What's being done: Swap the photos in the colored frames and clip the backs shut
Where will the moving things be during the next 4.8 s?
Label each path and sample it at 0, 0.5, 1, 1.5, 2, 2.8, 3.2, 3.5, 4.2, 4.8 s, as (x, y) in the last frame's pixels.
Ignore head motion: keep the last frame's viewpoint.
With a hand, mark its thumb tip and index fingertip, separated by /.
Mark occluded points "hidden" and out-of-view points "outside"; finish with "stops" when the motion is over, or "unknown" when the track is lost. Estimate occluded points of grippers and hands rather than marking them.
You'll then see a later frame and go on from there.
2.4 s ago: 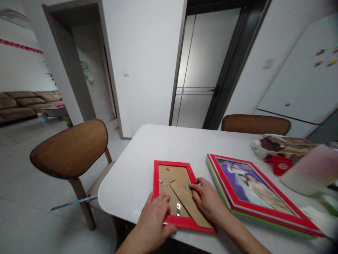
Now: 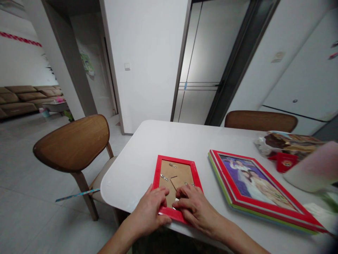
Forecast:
red picture frame: (178, 185) (181, 189) (180, 188) (180, 192) (177, 181) (267, 173) (258, 175) (194, 149) (175, 143) (179, 142)
brown backing board with clips: (177, 183) (178, 189) (178, 188) (180, 191) (177, 181) hidden hidden hidden hidden hidden
wedding photo of couple in red dress and dark suit: hidden hidden hidden hidden hidden (271, 173) (261, 174) (195, 148) (175, 142) (181, 140)
stack of colored picture frames: (254, 186) (254, 186) (254, 186) (254, 186) (254, 186) (254, 186) (260, 207) (194, 169) (176, 161) (178, 149)
left hand: (170, 223)/(169, 210) (171, 226)/(169, 212) (171, 224)/(170, 211) (172, 229)/(170, 212) (175, 216)/(167, 206) (266, 201)/(256, 174) (239, 208)/(237, 180) (177, 170)/(179, 156) (160, 151)/(156, 146) (198, 145)/(179, 124)
right hand: (181, 207)/(172, 208) (169, 179)/(166, 181) (163, 175)/(162, 178) (172, 163)/(175, 166) (204, 165)/(199, 162) (284, 171)/(277, 162) (283, 182)/(266, 178) (210, 158)/(202, 153) (191, 143)/(193, 138) (198, 145)/(203, 122)

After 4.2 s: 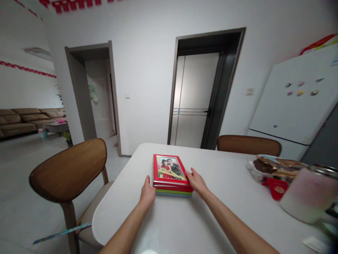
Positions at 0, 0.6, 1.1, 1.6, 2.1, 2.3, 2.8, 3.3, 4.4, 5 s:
red picture frame: (171, 169) (171, 172) (171, 172) (169, 172) (182, 209) (214, 235) (182, 245) (182, 246) (178, 243) (179, 242)
brown backing board with clips: hidden hidden hidden hidden hidden (208, 234) (183, 244) (182, 243) (176, 240) (176, 238)
wedding photo of couple in red dress and dark suit: (171, 169) (172, 171) (172, 171) (169, 171) (184, 208) hidden hidden hidden hidden hidden
stack of colored picture frames: (172, 188) (171, 177) stops
left hand: (156, 178)/(153, 173) (185, 175)/(171, 154) (157, 162)/(171, 187) (161, 176)/(168, 192) (178, 211)/(177, 203) outside/(217, 251) outside (167, 245)/(162, 214) (158, 235)/(159, 213) (158, 236)/(160, 211)
right hand: (186, 170)/(187, 164) (187, 175)/(190, 154) (190, 164)/(189, 190) (172, 179)/(173, 178) (189, 204)/(189, 187) (231, 216)/(223, 200) (205, 240)/(198, 216) (202, 236)/(194, 227) (163, 226)/(161, 227) outside

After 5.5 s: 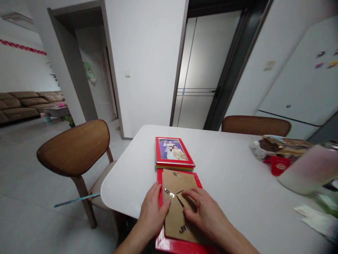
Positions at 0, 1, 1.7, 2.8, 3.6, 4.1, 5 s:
red picture frame: (181, 206) (189, 209) (204, 212) (195, 211) (197, 208) stops
brown backing board with clips: (182, 203) (141, 198) stops
wedding photo of couple in red dress and dark suit: hidden (188, 209) (192, 199) (166, 203) (185, 192) (201, 207) (194, 206)
left hand: (167, 200)/(164, 185) (128, 187)/(127, 179) (218, 240)/(219, 204) (158, 238)/(167, 208) (177, 204)/(172, 186) (184, 241)/(188, 212) outside/(186, 220)
right hand: (186, 206)/(179, 196) (209, 199)/(207, 183) (215, 192)/(216, 175) (204, 195)/(202, 184) (202, 188)/(193, 180) (207, 193)/(198, 181) (202, 192)/(205, 187)

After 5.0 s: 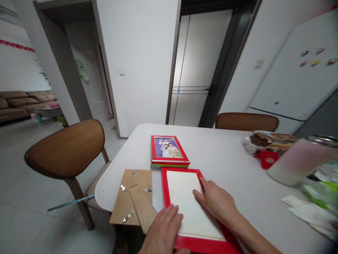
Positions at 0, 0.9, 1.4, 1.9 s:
brown backing board with clips: (135, 197) (140, 196) (198, 211) (188, 202)
left hand: (182, 251)/(181, 217) (122, 216)/(135, 201) (198, 236)/(204, 222) outside/(191, 215)
right hand: (197, 189)/(200, 184) (168, 191)/(163, 180) (217, 210)/(206, 194) (200, 216)/(199, 194)

